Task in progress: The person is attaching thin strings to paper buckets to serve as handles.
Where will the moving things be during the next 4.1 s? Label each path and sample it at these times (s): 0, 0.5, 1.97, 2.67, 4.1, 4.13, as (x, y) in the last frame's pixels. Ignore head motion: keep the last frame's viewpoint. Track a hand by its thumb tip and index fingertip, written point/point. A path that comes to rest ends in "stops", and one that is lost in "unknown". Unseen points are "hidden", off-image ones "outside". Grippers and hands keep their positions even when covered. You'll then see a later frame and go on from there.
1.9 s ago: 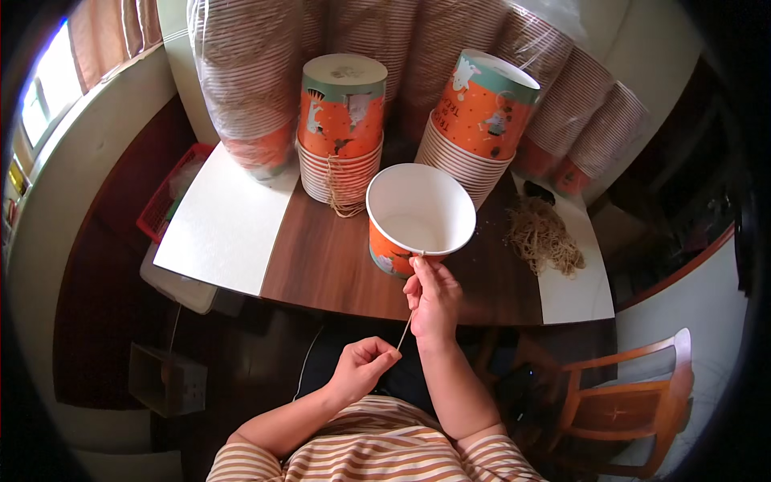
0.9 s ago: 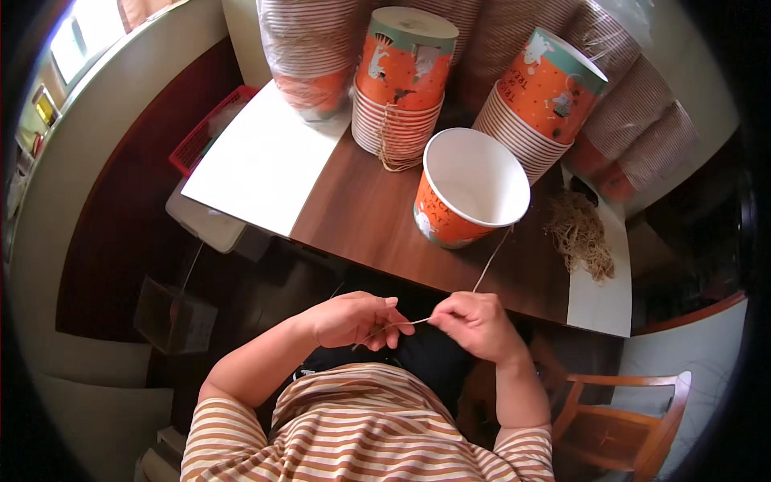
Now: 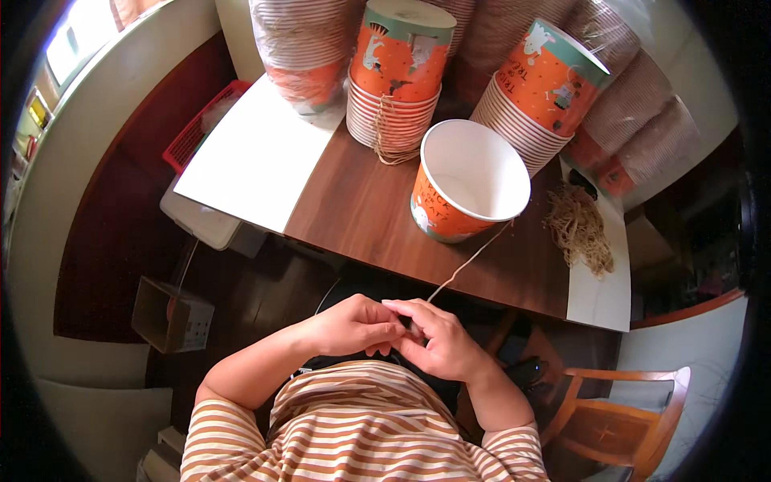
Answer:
orange paper bucket: (469, 182) (469, 182) (469, 182) (469, 182) (462, 212) (464, 210)
thin twine string: (451, 280) (459, 275) (467, 267) (491, 257) hidden hidden
left hand: (401, 327)/(400, 344) (401, 312)/(403, 328) (399, 322)/(402, 314) (434, 138)/(423, 123) (431, 157)/(424, 164) (427, 158)/(423, 166)
right hand: (397, 339)/(390, 304) (411, 322)/(409, 308) (416, 319)/(418, 312) (523, 196)/(525, 199) (510, 188)/(512, 187) (513, 184)/(514, 183)

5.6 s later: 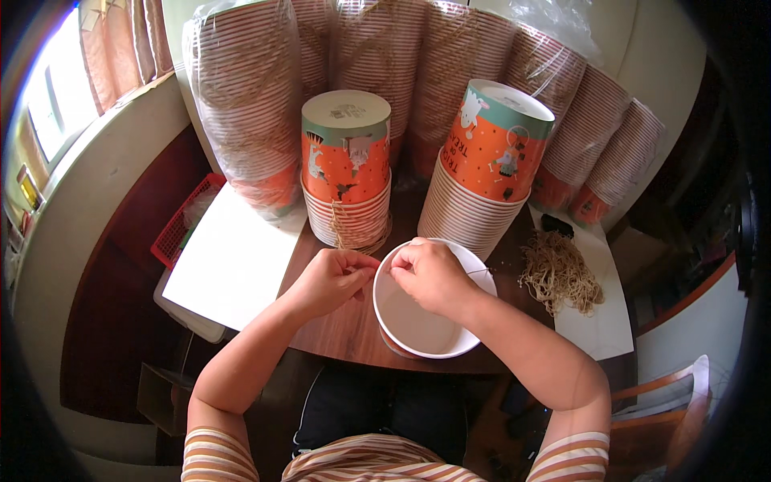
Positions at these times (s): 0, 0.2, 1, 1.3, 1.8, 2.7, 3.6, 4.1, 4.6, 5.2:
orange paper bucket: (431, 304) (431, 305) (435, 303) (448, 295) (443, 291) (443, 292) (438, 297) (445, 304) (441, 306) (442, 311)
thin twine string: (467, 274) (467, 272) (416, 293) (396, 309) (407, 323) (423, 305) (418, 313) (421, 316) (429, 314) (426, 308)
left hand: (371, 271)/(380, 270) (373, 271)/(381, 270) (366, 280)/(371, 284) (354, 323)/(360, 326) (367, 361)/(371, 365) (392, 314)/(404, 298) (401, 317)/(406, 320) (410, 316)/(414, 319) (412, 326)/(418, 331) (410, 327)/(416, 332)
right hand: (397, 268)/(397, 271) (392, 270)/(394, 270) (394, 313)/(402, 274) (427, 354)/(423, 313) (442, 331)/(430, 313) (411, 314)/(406, 309) (428, 313)/(426, 299) (430, 335)/(440, 324) (439, 330)/(439, 315) (443, 339)/(451, 335)

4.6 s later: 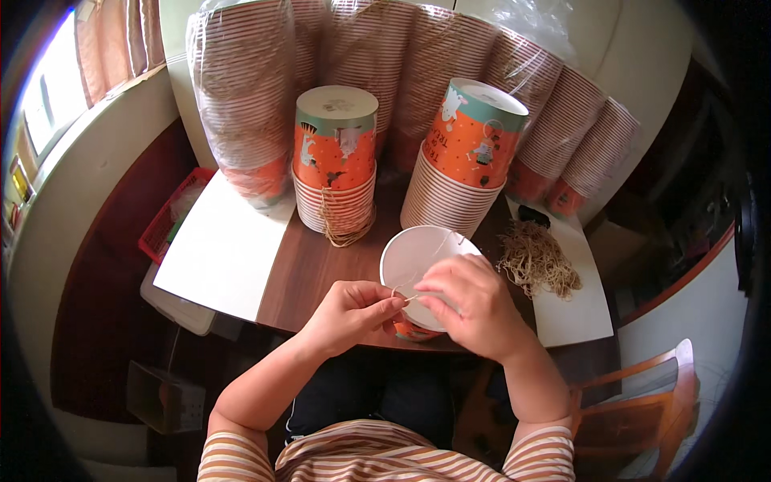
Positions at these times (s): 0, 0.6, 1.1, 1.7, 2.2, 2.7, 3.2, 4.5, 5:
orange paper bucket: (426, 280) (428, 284) (431, 283) (428, 284) (378, 269) (377, 268) stops
thin twine string: (416, 287) (413, 281) (414, 280) (419, 291) (367, 284) (371, 283) (372, 284) (358, 288) (359, 287)
left hand: (400, 299)/(406, 306) (399, 300)/(404, 307) (398, 305)/(404, 307) (381, 336)/(381, 329) (373, 332)/(370, 326) (370, 336)/(368, 327) (366, 338)/(366, 328) (370, 334)/(369, 319) (365, 326)/(368, 324)
right hand: (426, 300)/(426, 285) (430, 310)/(437, 305) (423, 315)/(427, 312) (405, 335)/(406, 326) (389, 333)/(380, 326) (390, 328)/(378, 323) (388, 327)/(375, 322) (385, 326)/(380, 323) (385, 325)/(385, 322)

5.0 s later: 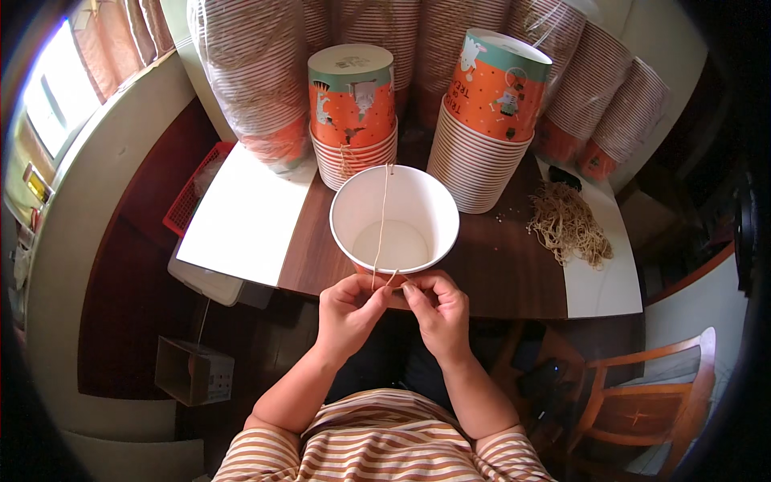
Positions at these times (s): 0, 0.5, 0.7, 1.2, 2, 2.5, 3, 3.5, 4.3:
orange paper bucket: (394, 223) (394, 224) (394, 223) (387, 223) (376, 225) (373, 225) (366, 229) stops
thin twine string: (379, 247) (378, 248) (378, 248) (365, 250) (344, 258) (341, 261) (332, 263) stops
left hand: (386, 288)/(389, 286) (382, 288)/(386, 290) (382, 289)/(385, 291) (371, 287)/(383, 295) (353, 285)/(364, 296) (368, 303)/(373, 312) (359, 299)/(351, 306) (383, 305)/(383, 293) (380, 313)/(382, 307)
right hand: (407, 287)/(408, 284) (410, 284)/(411, 286) (410, 282)/(413, 281) (392, 295)/(395, 285) (408, 274)/(405, 275) (387, 281)/(386, 279) (394, 280)/(388, 281) (393, 292)/(389, 287) (398, 281)/(390, 280)

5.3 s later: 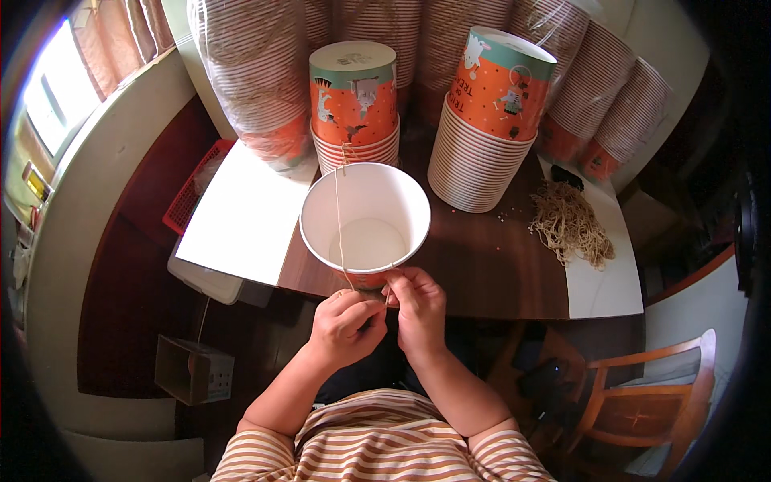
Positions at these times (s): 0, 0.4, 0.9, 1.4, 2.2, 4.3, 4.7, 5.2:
orange paper bucket: (365, 224) (363, 223) (364, 220) (374, 241) (442, 214) (447, 237) (443, 253) (445, 249)
thin twine string: (342, 259) (342, 258) (321, 254) (316, 293) (365, 252) (379, 227) (393, 250) (384, 240)
left hand: (378, 315)/(381, 307) (377, 316)/(382, 310) (340, 295)/(332, 286) (311, 227)/(315, 207) (365, 280)/(367, 276) (355, 226)/(378, 211) (375, 259)/(387, 247) (372, 252)/(391, 236)
right hand: (392, 272)/(386, 278) (390, 269)/(385, 274) (418, 273)/(414, 272) (442, 235)/(427, 237) (480, 272)/(494, 263) (491, 269)/(468, 251) (482, 284)/(461, 267) (485, 284)/(462, 266)

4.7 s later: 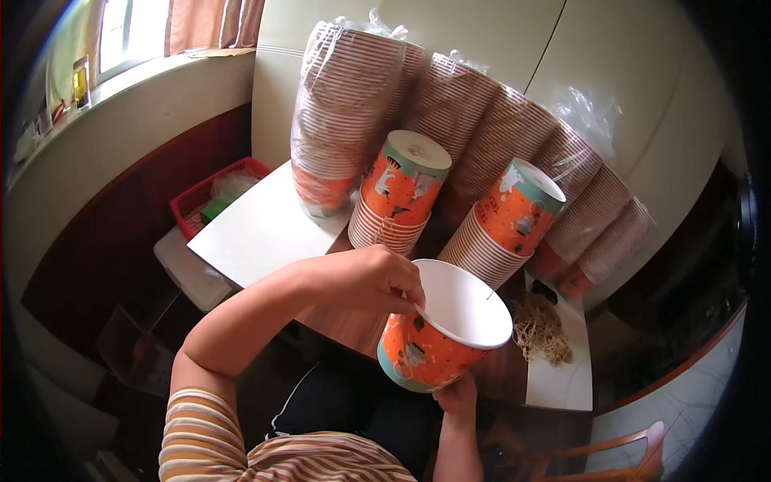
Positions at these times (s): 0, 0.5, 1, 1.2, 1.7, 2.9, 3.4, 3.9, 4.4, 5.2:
orange paper bucket: (442, 325) (444, 324) (514, 244) (504, 181) (422, 150) (405, 174) stops
thin twine string: (419, 311) (414, 302) (401, 265) (397, 253) (388, 229) stops
orange paper bucket: (519, 208) (519, 208) (519, 208) (519, 208) (519, 208) (519, 208) (519, 208) (519, 208) (514, 206) (527, 190)
left hand: (410, 313)/(420, 306) (408, 307)/(424, 299) (374, 247)/(388, 218) (361, 220)/(365, 204) (367, 217)/(359, 198) (372, 221)/(361, 199) unknown
right hand: (459, 361)/(444, 344) (462, 361)/(444, 343) (538, 303)/(546, 287) (538, 238)/(546, 230) (468, 152)/(473, 140) (431, 163)/(438, 154) (430, 167)/(437, 162) (435, 178)/(440, 164) (531, 205)/(544, 184) (541, 170)/(550, 168)

